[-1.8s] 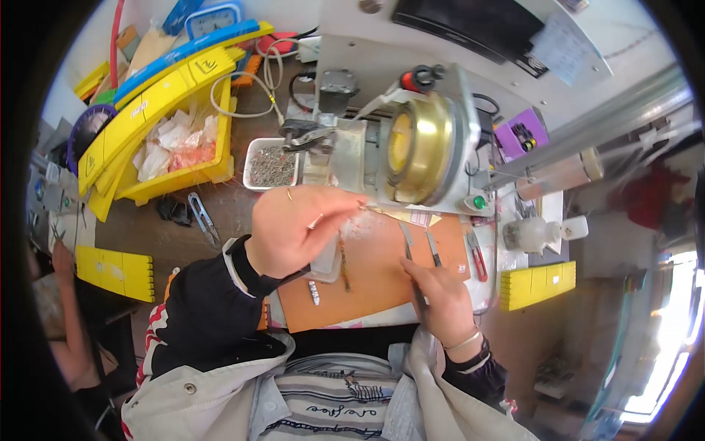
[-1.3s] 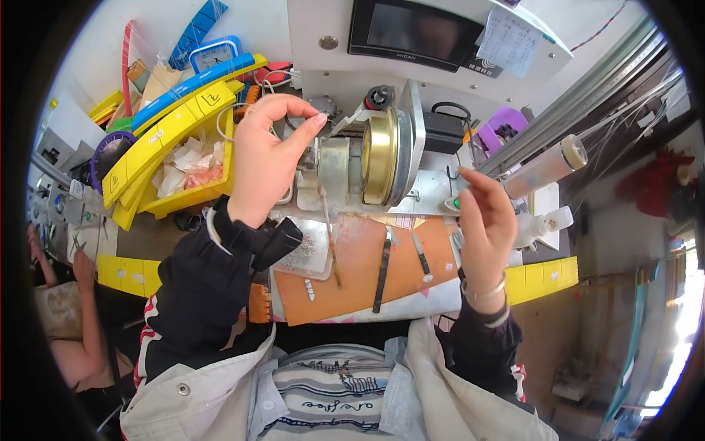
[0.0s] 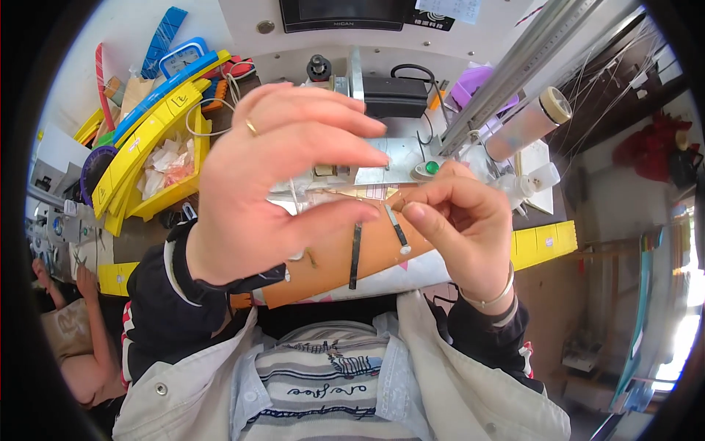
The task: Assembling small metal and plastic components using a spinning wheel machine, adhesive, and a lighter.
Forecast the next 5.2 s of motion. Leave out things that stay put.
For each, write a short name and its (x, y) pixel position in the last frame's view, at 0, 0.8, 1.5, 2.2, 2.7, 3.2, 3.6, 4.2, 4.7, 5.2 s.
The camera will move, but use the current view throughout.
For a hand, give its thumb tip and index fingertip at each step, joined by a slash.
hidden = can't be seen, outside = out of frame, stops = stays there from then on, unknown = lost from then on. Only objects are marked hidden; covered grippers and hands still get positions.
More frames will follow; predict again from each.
small red-wrapped metal connector on clear line: (397, 207) (380, 223) (359, 242) (381, 259) (307, 226) (236, 185) (210, 163) (355, 286) (452, 347) hidden
left hand: (358, 202)/(352, 169) (237, 178)/(234, 176) (338, 250)/(317, 239) (363, 258)/(343, 239) (304, 221)/(299, 222) (224, 181)/(221, 189) (198, 162)/(193, 166) (187, 177)/(186, 176) (446, 344)/(452, 345) (482, 308)/(512, 280)
right hand: (401, 211)/(401, 204) (461, 168)/(477, 139) (367, 253)/(370, 241) (360, 313)/(378, 270) (395, 220)/(397, 170) (470, 156)/(475, 130) (507, 131)/(512, 133) (555, 313)/(560, 312) (445, 352)/(459, 346) (534, 303)/(535, 302)

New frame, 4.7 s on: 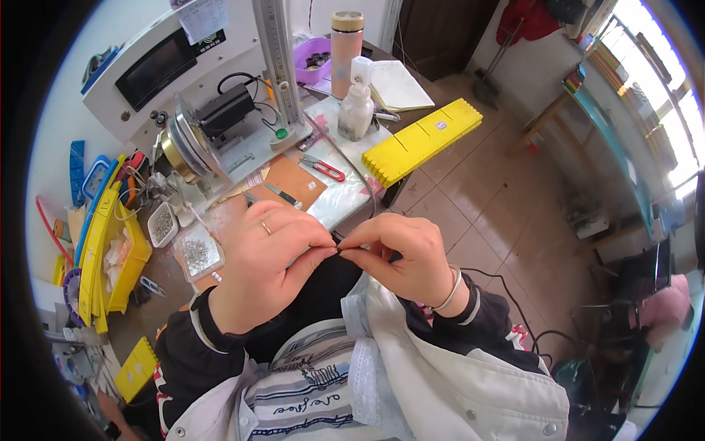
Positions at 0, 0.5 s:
left hand: (324, 248)/(323, 243) (385, 212)/(390, 168)
right hand: (346, 262)/(346, 245) (454, 182)/(453, 179)

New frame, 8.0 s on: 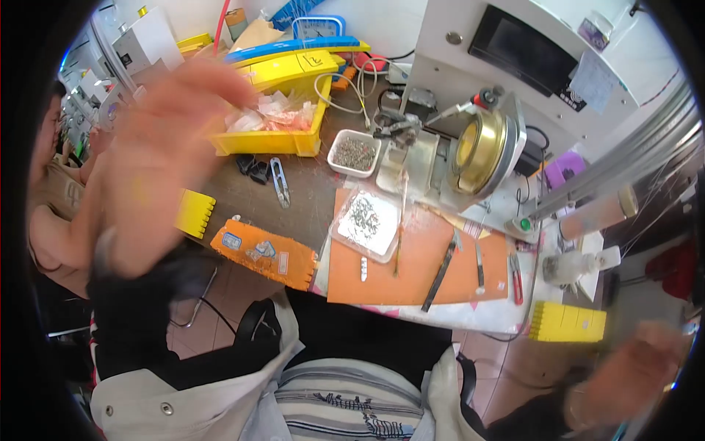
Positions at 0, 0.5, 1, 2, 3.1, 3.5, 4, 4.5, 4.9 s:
small metal connector on clear line: hidden hidden (360, 194) (379, 211) (402, 85) (393, 91) (402, 103) (421, 119) (428, 117)
left hand: (225, 127)/(235, 88) (351, 215)/(352, 206) (353, 201)/(361, 190) (360, 218)/(382, 177) (388, 88)/(391, 73) (380, 94)/(387, 82) (391, 104)/(398, 92) (407, 123)/(408, 109) (410, 125)/(410, 112)
right hand: (665, 359)/(661, 347) (471, 299)/(469, 288) (432, 288)/(429, 276) (385, 233)/(390, 213) (414, 194)/(407, 179) (425, 137)/(413, 134) (434, 136)/(437, 136) (408, 201)/(407, 201) (406, 187)/(404, 191)

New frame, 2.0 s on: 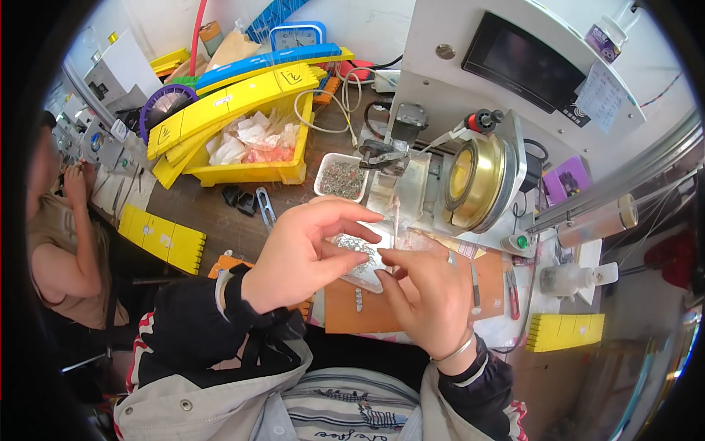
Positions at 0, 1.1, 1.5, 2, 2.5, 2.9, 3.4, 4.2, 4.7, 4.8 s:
small metal connector on clear line: (376, 255) (394, 129) (385, 131) (397, 142) (418, 157) (425, 154) (421, 163) (416, 176) stops
left hand: (358, 261)/(378, 222) (379, 130)/(382, 115) (373, 135)/(379, 121) (385, 143)/(392, 129) (403, 160)/(404, 145) (406, 162)/(406, 149) (403, 164)/(407, 154) (364, 189)/(371, 135) (372, 223)/(362, 163) (376, 224)/(363, 171)
right hand: (383, 275)/(387, 257) (411, 236)/(405, 216) (423, 171)/(412, 163) (432, 176)/(435, 175) (405, 241)/(404, 240) (403, 228)/(401, 230) (418, 196)/(412, 194) (422, 171)/(423, 178) stops

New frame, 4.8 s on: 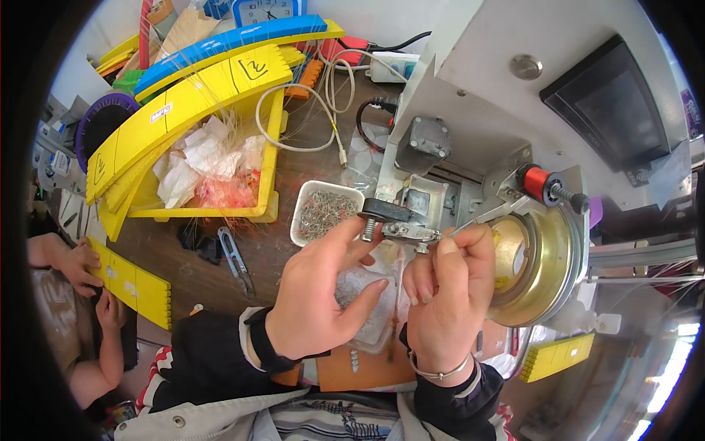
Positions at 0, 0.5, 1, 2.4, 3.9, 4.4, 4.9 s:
left hand: (376, 288)/(359, 219) (368, 258)/(376, 235) (407, 268)/(430, 260) (544, 395)/(559, 377) (435, 266)/(453, 260) (462, 263)/(485, 229) (452, 259)/(471, 247)
right hand: (444, 236)/(450, 242) (423, 285)/(412, 274) (411, 328)/(429, 278) (597, 362)/(595, 353) (569, 297)/(575, 292) (500, 250)/(502, 246) (499, 255)/(502, 249)

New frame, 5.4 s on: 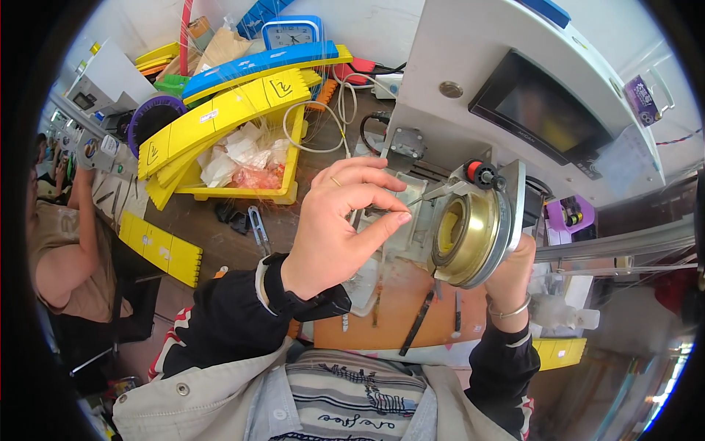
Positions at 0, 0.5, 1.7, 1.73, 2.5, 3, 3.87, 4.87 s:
left hand: (400, 220)/(398, 214) (343, 195)/(340, 190) (344, 224)/(367, 190) (344, 223)/(366, 190) (349, 226)/(371, 183) (359, 207)/(374, 171) (404, 182)/(420, 175) (371, 280)/(386, 277)
right hand: (472, 239)/(472, 233) (508, 251)/(512, 246) (553, 278)/(555, 274) (553, 278)/(555, 274) (537, 287)/(556, 273) (381, 243)/(399, 213) (399, 214)/(398, 200) (401, 235)/(390, 241)

